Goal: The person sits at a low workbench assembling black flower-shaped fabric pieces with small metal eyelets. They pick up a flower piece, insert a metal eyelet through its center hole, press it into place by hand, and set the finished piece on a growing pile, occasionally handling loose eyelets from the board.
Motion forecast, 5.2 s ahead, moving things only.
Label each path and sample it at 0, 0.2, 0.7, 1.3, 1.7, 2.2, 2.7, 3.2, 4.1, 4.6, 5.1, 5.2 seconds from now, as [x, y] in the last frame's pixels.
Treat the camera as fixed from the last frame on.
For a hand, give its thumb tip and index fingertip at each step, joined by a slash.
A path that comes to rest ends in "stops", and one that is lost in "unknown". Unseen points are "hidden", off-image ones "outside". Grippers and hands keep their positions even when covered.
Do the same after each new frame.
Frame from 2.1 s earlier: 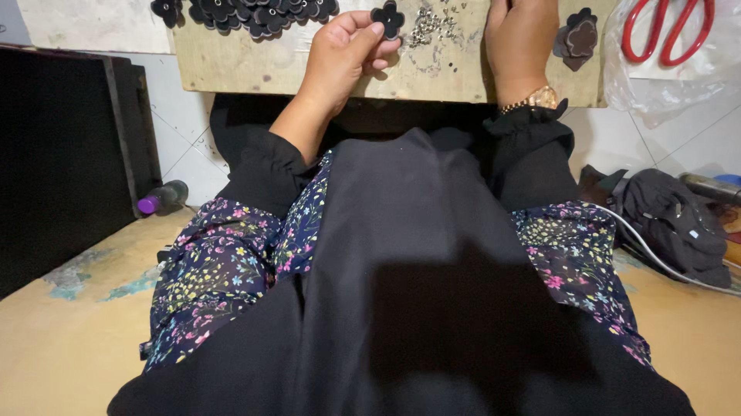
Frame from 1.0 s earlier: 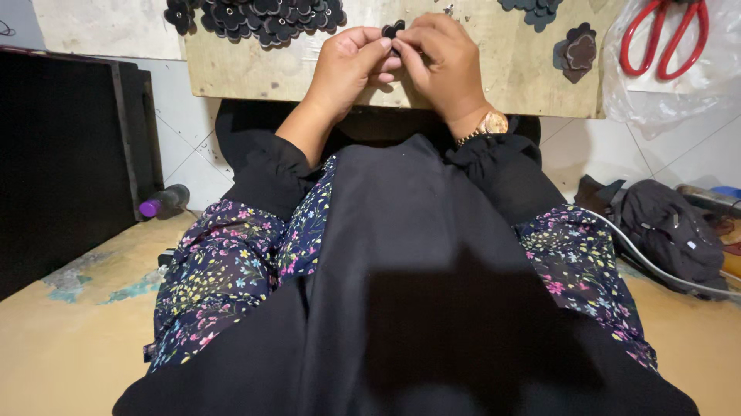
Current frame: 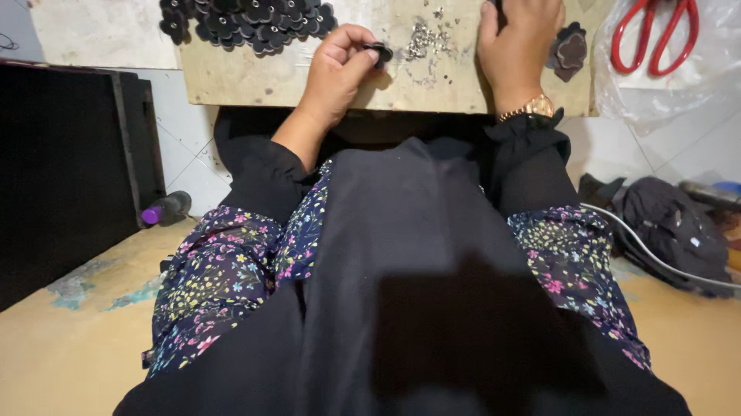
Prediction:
black fabric flower piece: [379, 52] [374, 47] [236, 4] hidden hidden hidden hidden hidden hidden hidden hidden hidden
black fabric flower piece: hidden hidden [505, 7] [463, 23] [402, 55] [268, 2] hidden hidden hidden hidden hidden hidden
black fabric flower piece: hidden hidden [482, 9] [482, 9] [482, 9] [482, 9] [486, 11] [484, 14] [362, 22] [387, 15] [391, 21] [391, 21]
left hand: [373, 53]/[373, 44] [371, 46]/[371, 37] [242, 0]/outside outside [378, 73]/[366, 49] [278, 6]/[278, 5] outside/[224, 14] [331, 25]/[313, 14] [350, 22]/[365, 27] [382, 26]/[388, 16] [386, 31]/[397, 20] [386, 32]/[397, 22]
right hand: [488, 9]/outside [496, 3]/outside [510, 1]/outside [467, 24]/[474, 11] [410, 55]/[416, 43] [487, 12]/outside [489, 15]/[497, 3] [491, 14]/[500, 9] [477, 24]/[476, 12] [449, 17]/[458, 10] [451, 5]/[459, 9] outside/[466, 4]

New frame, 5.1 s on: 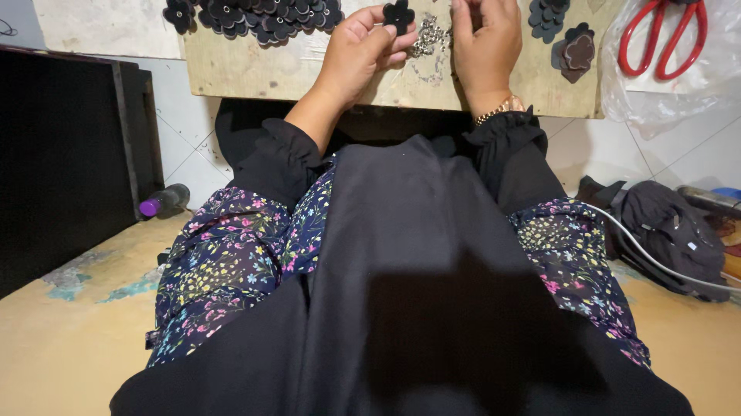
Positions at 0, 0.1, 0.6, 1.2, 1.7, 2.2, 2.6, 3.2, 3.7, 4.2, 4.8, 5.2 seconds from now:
black fabric flower piece: [398, 16] [399, 17] [407, 16] [405, 17] [407, 20] [407, 26] [409, 32] [409, 31] [415, 34] [411, 34] [411, 54] [373, 41]
left hand: [392, 27]/[404, 16] [392, 28]/[403, 18] [399, 29]/[404, 22] [398, 33]/[404, 24] [400, 35]/[407, 28] [399, 38]/[406, 31] [400, 41]/[404, 33] [407, 44]/[407, 36] [407, 48]/[408, 49] [401, 49]/[401, 42] [402, 52]/[405, 45] [369, 44]/[375, 36]
right hand: [459, 2]/[467, 6] outside/[474, 1] [409, 27]/[414, 22] [415, 29]/[417, 23] [412, 31]/[416, 27] [413, 33]/[417, 29] [416, 34]/[423, 24] [416, 38]/[429, 27] [416, 42]/[430, 29] [413, 41]/[427, 28] outside outside

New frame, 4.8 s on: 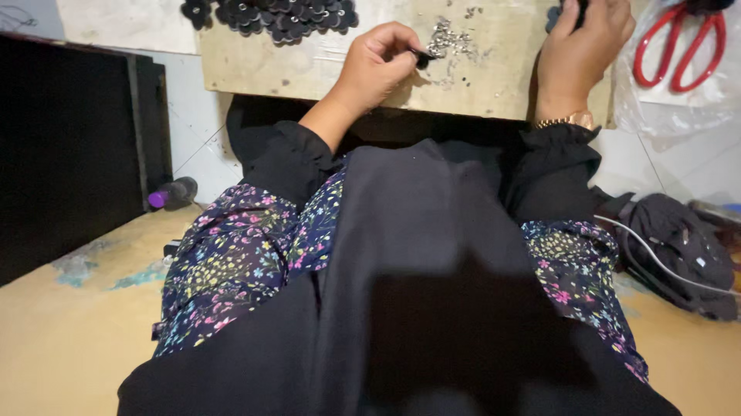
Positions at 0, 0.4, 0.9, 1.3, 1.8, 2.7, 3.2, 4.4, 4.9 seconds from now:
black fabric flower piece: [423, 57] [385, 43] outside hidden hidden hidden hidden hidden hidden
black fabric flower piece: hidden [581, 20] [565, 9] [553, 8] [398, 28] [418, 17] [427, 21] [429, 21] [423, 29]
left hand: [414, 55]/[417, 47] [382, 45]/[388, 37] outside outside [407, 32]/[418, 22] [413, 21]/[422, 15] [422, 27]/[428, 30] [423, 31]/[430, 32] [419, 34]/[424, 28]
right hand: [573, 5]/outside [575, 5]/outside [566, 0]/outside [559, 3]/outside [466, 30]/[472, 19] [478, 14]/[482, 13] [436, 26]/[442, 22] [435, 38]/[436, 30] [485, 28]/[480, 13]

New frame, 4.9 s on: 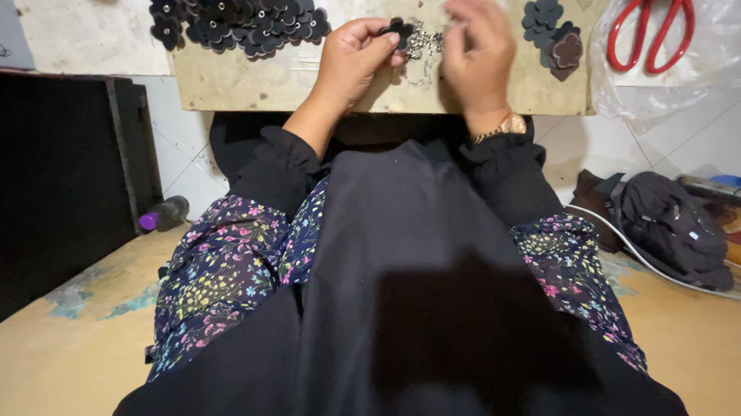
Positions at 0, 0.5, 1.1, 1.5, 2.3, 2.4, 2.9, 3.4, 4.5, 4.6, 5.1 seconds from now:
black fabric flower piece: [398, 31] [393, 29] [386, 39] [396, 40] hidden hidden hidden hidden hidden hidden hidden
black fabric flower piece: hidden hidden outside outside outside [484, 5] [409, 8] [399, 15] [401, 22] stops
left hand: [395, 37]/[400, 30] [390, 32]/[394, 20] [386, 40]/[389, 33] [394, 41]/[398, 34] outside [312, 15]/outside [403, 15]/[412, 3] [392, 20]/[406, 15] [396, 28]/[405, 24] stops
right hand: [459, 26]/[452, 11] outside outside outside outside [487, 13]/outside [453, 45]/[457, 37] [444, 52]/[448, 45] [407, 31]/[414, 24] stops

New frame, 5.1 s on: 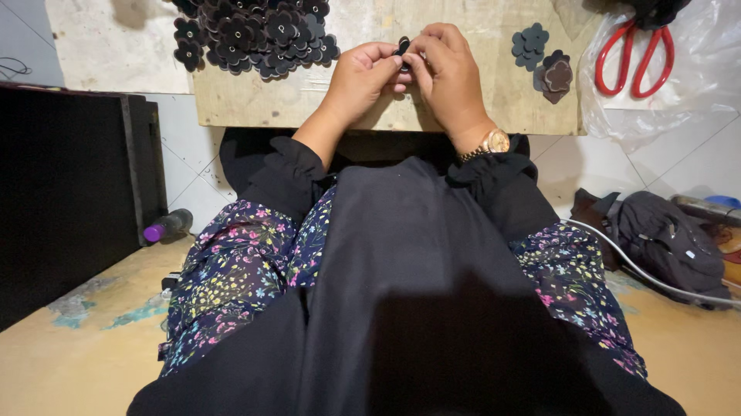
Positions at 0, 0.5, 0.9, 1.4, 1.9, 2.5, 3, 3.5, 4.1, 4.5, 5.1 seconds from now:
black fabric flower piece: [403, 50] [410, 50] [417, 53] [406, 61] [367, 55] [293, 29] hidden hidden hidden hidden hidden
black fabric flower piece: hidden hidden hidden hidden [539, 36] [556, 27] [469, 31] [391, 31] [401, 35] [403, 34] [409, 36]
left hand: [401, 56]/[410, 53] [407, 55]/[416, 50] [412, 61]/[418, 58] [405, 60]/[411, 51] [366, 53]/[375, 46] [291, 19]/[293, 24] [332, 33]/[323, 20] [392, 37]/[398, 33] [400, 41]/[407, 35] [401, 35]/[409, 31] [405, 42]/[413, 39]
right hand: [411, 57]/[417, 51] [418, 55]/[419, 50] [412, 51]/[430, 33] [507, 39]/[512, 18] [534, 45]/[546, 11] [555, 25]/[556, 8] [470, 45]/[484, 27] [468, 47]/[469, 34] [428, 55]/[417, 40] [430, 47]/[424, 39] [410, 53]/[412, 47]

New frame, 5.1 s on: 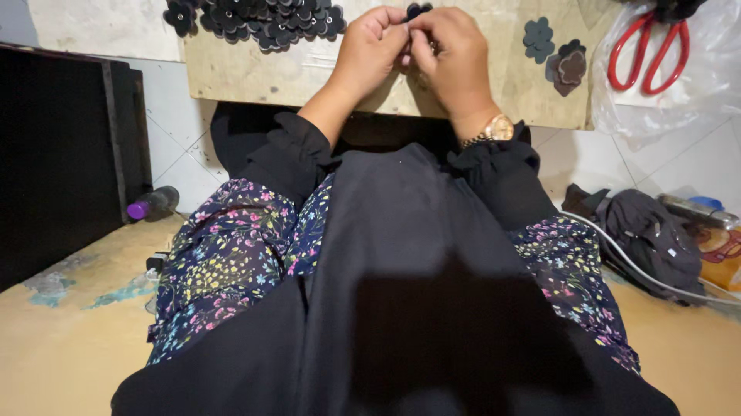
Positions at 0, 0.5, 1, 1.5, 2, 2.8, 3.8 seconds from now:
black fabric flower piece: [418, 14] [418, 17] [417, 25] [416, 30] [411, 28] [418, 32] [423, 39]
left hand: [413, 21]/[422, 18] [412, 25]/[419, 22] [411, 32]/[418, 26] [412, 36]/[419, 30] [406, 33]/[410, 24] [404, 38]/[409, 30] [404, 55]/[405, 43]
right hand: [419, 33]/[421, 27] [424, 31]/[427, 26] [422, 30]/[429, 24] [417, 33]/[435, 22] [413, 36]/[425, 24] [414, 31]/[434, 11] [456, 37]/[433, 20]

